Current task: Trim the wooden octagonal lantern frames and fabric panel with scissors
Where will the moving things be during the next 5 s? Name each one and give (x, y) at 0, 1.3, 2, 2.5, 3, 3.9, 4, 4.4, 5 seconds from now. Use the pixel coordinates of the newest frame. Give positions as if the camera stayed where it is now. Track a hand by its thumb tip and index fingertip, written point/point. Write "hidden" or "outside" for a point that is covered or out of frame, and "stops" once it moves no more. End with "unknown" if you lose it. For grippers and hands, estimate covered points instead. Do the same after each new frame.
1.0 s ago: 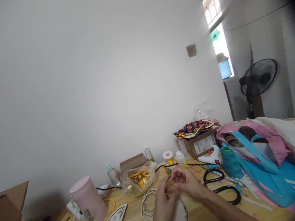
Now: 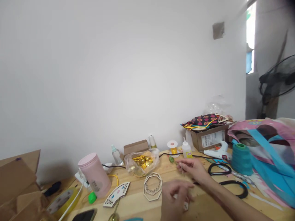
thin gold thread: (183, 175) (173, 172) (188, 168) (182, 169) (186, 167) (184, 171) (183, 177) (169, 165) (164, 162)
left hand: (186, 183)/(191, 182) (167, 168)/(168, 171) (217, 198)/(214, 207) unknown

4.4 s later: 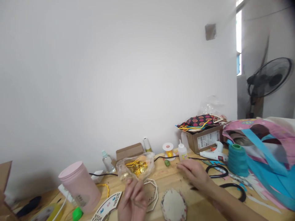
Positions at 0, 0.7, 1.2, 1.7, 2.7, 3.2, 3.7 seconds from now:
thin gold thread: (164, 172) (158, 169) (168, 185) (177, 175) (166, 191) (172, 188) (169, 188)
left hand: (131, 188)/(126, 185) (140, 185)/(139, 185) (168, 185)/(170, 189) (166, 186)/(173, 207) (171, 189)/(173, 194) (167, 186)/(171, 190) (166, 185)/(169, 185)
right hand: (178, 166)/(177, 172) (199, 154)/(192, 148) (169, 183)/(171, 194) (182, 155)/(180, 163) (166, 187)/(163, 190) (174, 183)/(177, 195) (171, 194)/(170, 203)

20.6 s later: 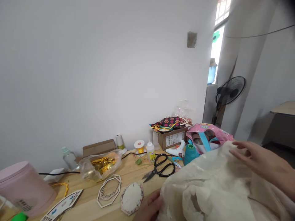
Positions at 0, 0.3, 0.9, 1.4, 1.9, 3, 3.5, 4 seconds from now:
large cream fabric sheet: (221, 187) (227, 190) (229, 198) (222, 198) (219, 197) (221, 199) (227, 206) (226, 211)
left hand: (164, 195)/(171, 188) (158, 197)/(166, 189) (160, 218)/(160, 196) (156, 205)/(161, 203) (159, 210)/(159, 217) (159, 208)/(166, 217) outside outside

